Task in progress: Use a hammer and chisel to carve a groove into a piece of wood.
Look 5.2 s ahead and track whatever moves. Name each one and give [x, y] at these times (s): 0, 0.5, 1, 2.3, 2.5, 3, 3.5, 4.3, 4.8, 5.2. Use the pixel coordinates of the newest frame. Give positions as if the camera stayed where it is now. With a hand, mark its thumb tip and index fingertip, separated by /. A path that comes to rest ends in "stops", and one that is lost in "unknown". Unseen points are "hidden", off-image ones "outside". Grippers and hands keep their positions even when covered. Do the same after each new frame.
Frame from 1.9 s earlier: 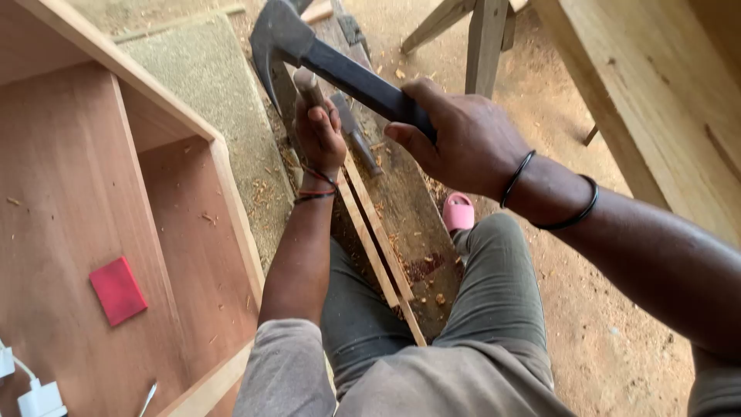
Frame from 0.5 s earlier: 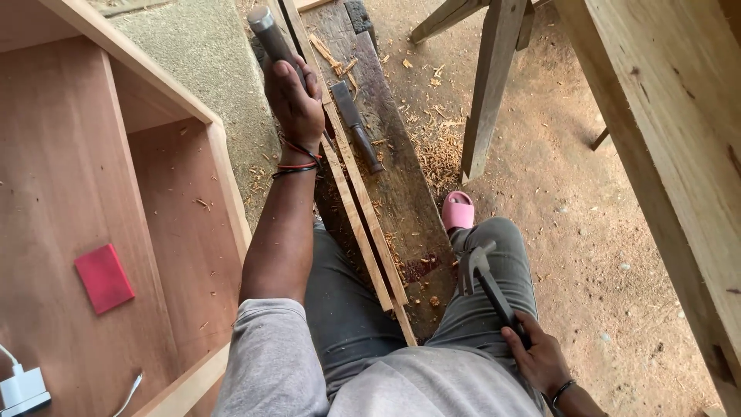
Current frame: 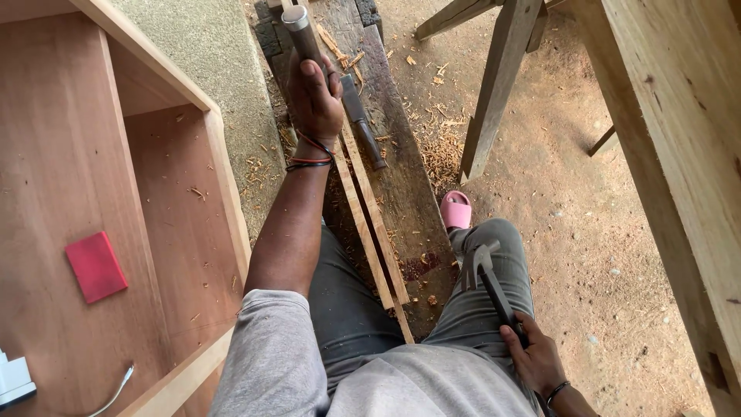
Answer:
claw hammer with black handle: [494, 292] [592, 24] [358, 49] [455, 130] [510, 253] [512, 296] [512, 297] [633, 120] [378, 50] [375, 67]
chisel with round metal-capped handle: [308, 49] [319, 52] [319, 62] [322, 56] [307, 35] [311, 33] [303, 48] [325, 64] stops
left hand: [304, 62]/[327, 61] [320, 68]/[338, 64] [321, 72]/[337, 70] [322, 74]/[340, 77] [303, 36]/[326, 56] [306, 47]/[337, 62] [300, 61]/[322, 62] [327, 80]/[338, 71] [327, 78]/[338, 70] [332, 85]/[341, 77]
right hand: [506, 327]/[516, 314] [588, 115]/[605, 105] [396, 100]/[424, 89] [481, 188]/[490, 173] [519, 289]/[528, 275] [517, 328]/[523, 317] [517, 330]/[525, 320] [655, 37]/[657, 20] [422, 109]/[439, 90] [419, 89]/[434, 69]

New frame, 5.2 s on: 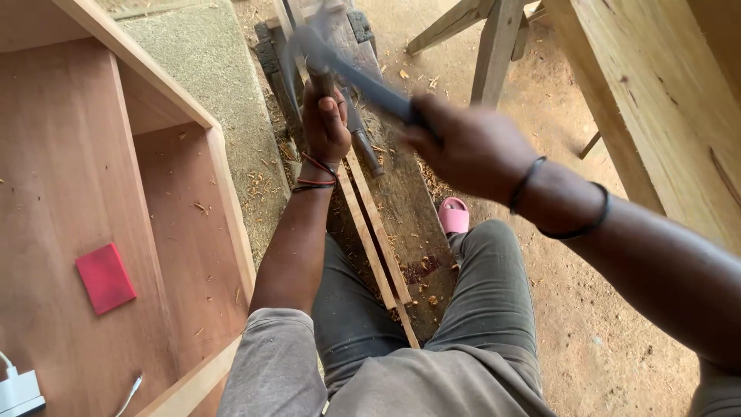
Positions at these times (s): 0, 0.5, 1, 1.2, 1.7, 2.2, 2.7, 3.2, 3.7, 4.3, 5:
claw hammer with black handle: [368, 88] [381, 108] [495, 302] [497, 306] [498, 302] [497, 289] [567, 135] [380, 34] [364, 90] [457, 149] [503, 295]
chisel with round metal-capped handle: [323, 87] [324, 102] [295, 51] [307, 69] [298, 69] [310, 74] [324, 84] [326, 86] [320, 97] [328, 118] [300, 75]
left hand: [328, 103]/[337, 95] [325, 106]/[338, 105] [289, 53]/[311, 70] [289, 54]/[318, 73] [296, 77]/[317, 81] [308, 90]/[327, 86] [325, 100]/[339, 89] [326, 102]/[340, 89] [324, 102]/[337, 87] [332, 129]/[343, 114] [286, 75]/[314, 84]
right hand: [410, 108]/[425, 89] [421, 164]/[433, 141] [509, 339]/[518, 320] [509, 345]/[521, 326] [506, 334]/[517, 317] [508, 322]/[517, 308] [633, 4]/[598, 13] [427, 109]/[440, 76] [398, 129]/[416, 113] [476, 197]/[485, 171] [510, 321]/[520, 306]

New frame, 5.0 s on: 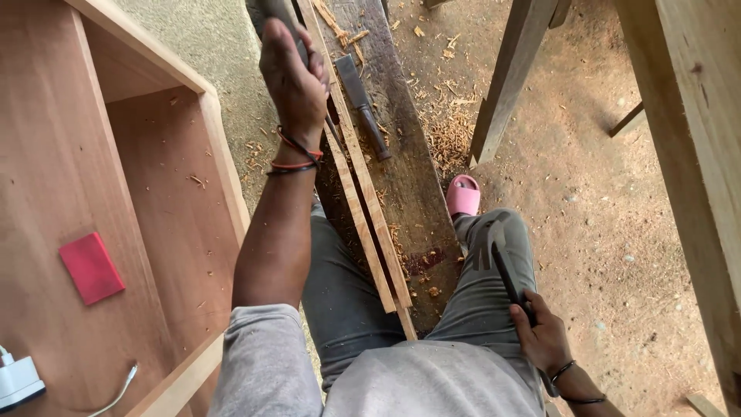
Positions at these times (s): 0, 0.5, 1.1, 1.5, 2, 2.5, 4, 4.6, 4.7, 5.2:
claw hammer with black handle: [509, 278] [510, 276] [607, 19] [361, 59] outside [374, 70] [504, 282] [506, 281] [503, 277] [586, 150]
chisel with round metal-capped handle: [292, 35] [292, 35] [309, 43] [308, 55] [314, 48] [318, 62] [292, 21] [293, 26] [290, 27] [299, 34]
left hand: [275, 35]/[310, 46] [288, 52]/[314, 49] [312, 58]/[329, 50] [314, 61]/[334, 45] [317, 65]/[332, 55] [317, 71]/[331, 48] [286, 35]/[317, 34] [286, 46]/[319, 40] [284, 46]/[315, 39] [292, 52]/[322, 48]
right hand: [516, 305]/[526, 290] [514, 303]/[524, 289] [594, 115]/[622, 79] [403, 120]/[427, 97] [447, 30]/outside [413, 128]/[427, 102] [514, 311]/[523, 295] [516, 309]/[524, 293] [518, 306]/[526, 291] outside

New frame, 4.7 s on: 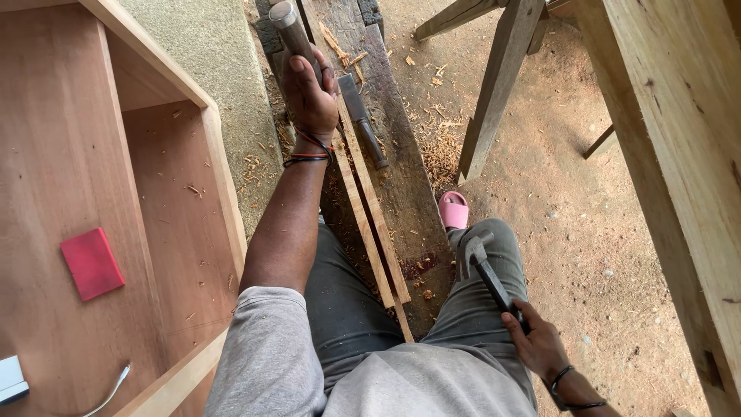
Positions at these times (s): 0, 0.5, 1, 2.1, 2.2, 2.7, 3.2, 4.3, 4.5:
claw hammer with black handle: [493, 286] [555, 141] [363, 15] [421, 138] [457, 191] [486, 284] [487, 279] [499, 323] [481, 310]
chisel with round metal-capped handle: [298, 44] [306, 51] [312, 54] [304, 38] [303, 19] [309, 51] [357, 141] [278, 306] [288, 311]
left hand: [292, 59]/[320, 56] [299, 65]/[325, 64] [306, 69]/[329, 63] [306, 53]/[327, 60] [299, 29]/[323, 48] [285, 27]/[319, 53] [344, 154]/[341, 146] [298, 321]/[278, 317] [302, 328]/[287, 316]
right hand: [507, 314]/[515, 300] outside [407, 77]/[431, 54] [451, 195]/[455, 168] [480, 241]/[486, 217] [496, 320]/[504, 305] [495, 311]/[503, 294] [496, 359]/[502, 334] [482, 353]/[493, 326]

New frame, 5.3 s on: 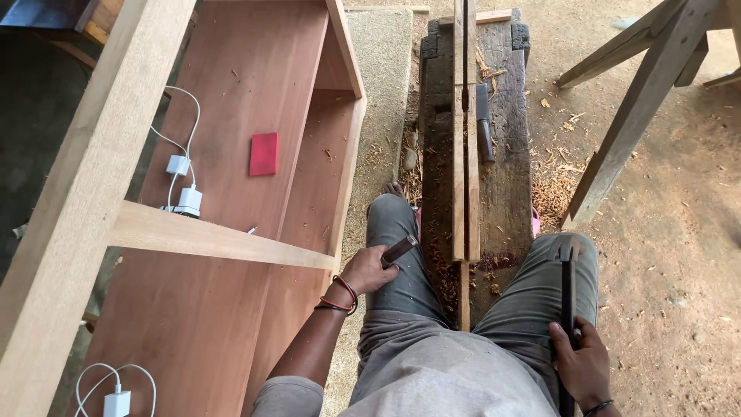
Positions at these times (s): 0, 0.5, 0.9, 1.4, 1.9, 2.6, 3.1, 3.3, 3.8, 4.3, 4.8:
claw hammer with black handle: [568, 301] [567, 295] [570, 289] [562, 305] [543, 306] [554, 306] [590, 156] [685, 114] [503, 30] [485, 47] [490, 60]
chisel with round metal-capped handle: [396, 251] [389, 246] [387, 244] [381, 217] [439, 59] [445, 84] [446, 54] [449, 54] [447, 61] [448, 71] [445, 73]
left hand: [397, 267]/[387, 259] [395, 261]/[384, 255] [393, 257]/[382, 253] [395, 221]/[387, 210] [428, 31]/[442, 54] [441, 54]/[445, 85] [449, 52]/[454, 64] [456, 62]/[458, 70] [454, 67]/[456, 77] [454, 76]/[458, 84] [450, 78]/[455, 86]
right hand: [553, 326]/[571, 321] [552, 322]/[569, 315] [553, 318]/[569, 312] [548, 323]/[567, 317] [538, 329]/[560, 319] [544, 330]/[566, 325] [600, 203]/[616, 190] [659, 39]/[666, 31] [524, 72]/[541, 62] [519, 62]/[531, 61] [509, 98]/[528, 79]

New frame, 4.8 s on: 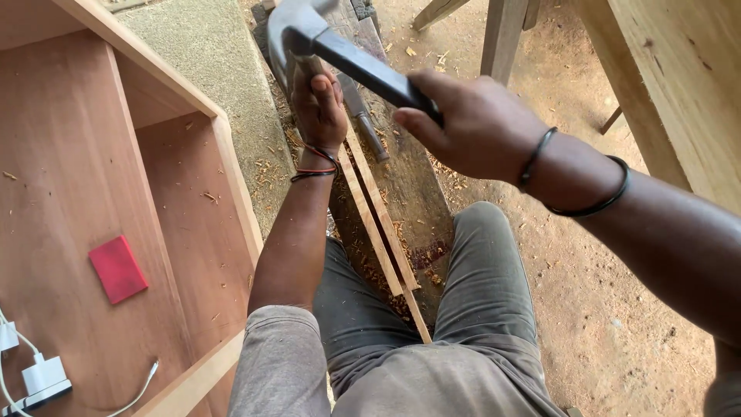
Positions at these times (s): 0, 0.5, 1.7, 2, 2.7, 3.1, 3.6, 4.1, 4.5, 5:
claw hammer with black handle: [361, 67] [505, 227] [500, 291] [499, 289] [490, 180] [398, 15] [436, 11] [379, 86] [386, 86] [499, 246]
chisel with round metal-capped handle: [313, 72] [302, 41] [300, 52] [303, 53] [316, 51] [326, 61] [328, 62] [329, 81] [339, 79] [301, 16]
left hand: [320, 81]/[332, 80] [289, 27]/[311, 46] [293, 61]/[320, 61] [295, 64]/[323, 62] [311, 72]/[337, 64] [324, 79]/[345, 72] [323, 79]/[345, 67] [322, 81]/[345, 74] [331, 85]/[353, 75] [292, 23]/[322, 45]
right hand: [401, 115]/[417, 81] [513, 266]/[521, 246] [510, 323]/[518, 304] [509, 321]/[515, 302] [511, 225]/[519, 202] [426, 89]/[435, 67] [429, 82]/[444, 24] [415, 140]/[424, 109] [420, 143]/[431, 115] [510, 287]/[520, 263]

